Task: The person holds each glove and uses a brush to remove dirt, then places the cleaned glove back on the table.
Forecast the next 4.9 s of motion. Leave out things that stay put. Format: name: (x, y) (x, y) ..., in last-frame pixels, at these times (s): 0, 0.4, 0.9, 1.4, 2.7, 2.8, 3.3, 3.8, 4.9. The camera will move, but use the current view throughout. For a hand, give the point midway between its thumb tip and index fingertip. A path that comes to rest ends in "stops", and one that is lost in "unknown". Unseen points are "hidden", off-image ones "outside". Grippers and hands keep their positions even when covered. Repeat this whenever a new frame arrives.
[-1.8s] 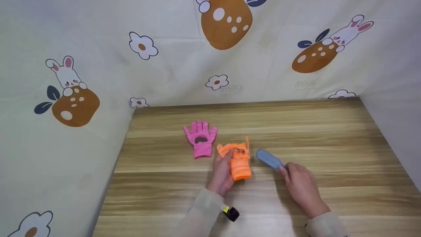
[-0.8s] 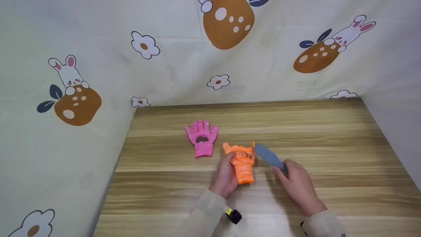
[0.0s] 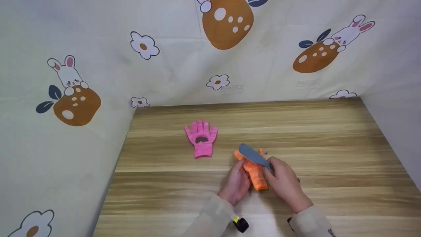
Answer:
orange knit glove: (254, 169) (256, 158) (259, 156) (262, 157) (253, 158) (247, 158) (241, 160) (241, 160) (256, 162)
blue-gray scrub brush: (255, 157) (248, 158) (248, 157) (247, 156) (248, 152) (248, 152) (246, 152) (246, 150) (269, 143)
left hand: (246, 158) (251, 159) (252, 159) (254, 162) (254, 163) (254, 163) (251, 167) (253, 166) (251, 160)
right hand: (262, 170) (254, 171) (253, 171) (253, 174) (257, 167) (257, 166) (255, 163) (252, 162) (266, 158)

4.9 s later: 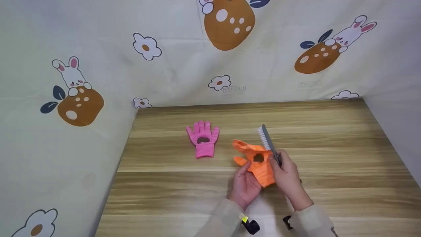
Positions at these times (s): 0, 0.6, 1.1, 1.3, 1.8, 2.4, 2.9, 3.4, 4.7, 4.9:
blue-gray scrub brush: (270, 144) (274, 146) (278, 147) (280, 147) (264, 149) (254, 155) (258, 157) (263, 156) (256, 157) (261, 156)
left hand: (253, 160) (250, 159) (243, 160) (243, 158) (247, 158) (248, 158) (246, 160) stops
right hand: (267, 158) (272, 160) (275, 162) (278, 163) (266, 163) (260, 168) (264, 169) (268, 168) (262, 170) (267, 168)

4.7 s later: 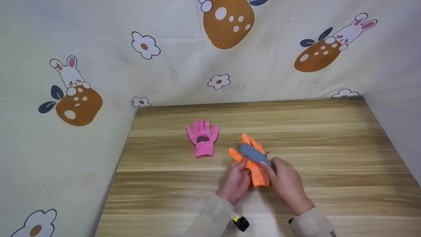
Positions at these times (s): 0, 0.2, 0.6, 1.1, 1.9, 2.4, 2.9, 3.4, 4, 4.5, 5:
blue-gray scrub brush: (256, 156) (261, 155) (265, 154) (270, 155) (253, 155) (260, 156) (265, 156) (271, 156) (274, 157) (266, 152) (266, 156)
right hand: (262, 169) (267, 167) (270, 166) (275, 167) (259, 168) (265, 168) (271, 168) (276, 168) (279, 168) (270, 165) (271, 169)

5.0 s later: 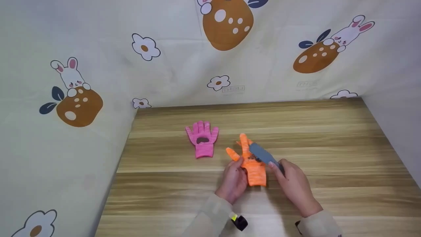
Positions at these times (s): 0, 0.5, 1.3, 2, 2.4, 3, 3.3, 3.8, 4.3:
blue-gray scrub brush: (266, 157) (272, 158) (264, 154) (266, 159) (270, 158) (277, 160) (276, 158) (256, 158) (265, 159)
right hand: (270, 169) (277, 171) (268, 167) (271, 171) (275, 170) (282, 171) (280, 169) (263, 170) (270, 171)

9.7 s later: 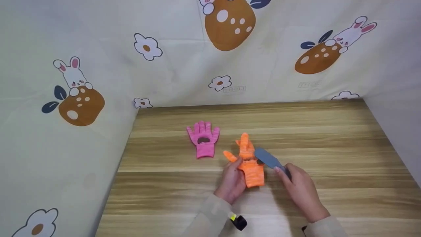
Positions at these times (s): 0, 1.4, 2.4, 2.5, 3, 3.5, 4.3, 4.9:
blue-gray scrub brush: (271, 161) (275, 159) (261, 161) (263, 161) (268, 160) (271, 160) (277, 159) (259, 165)
right hand: (277, 173) (280, 171) (267, 172) (268, 172) (274, 172) (277, 172) (281, 170) (267, 176)

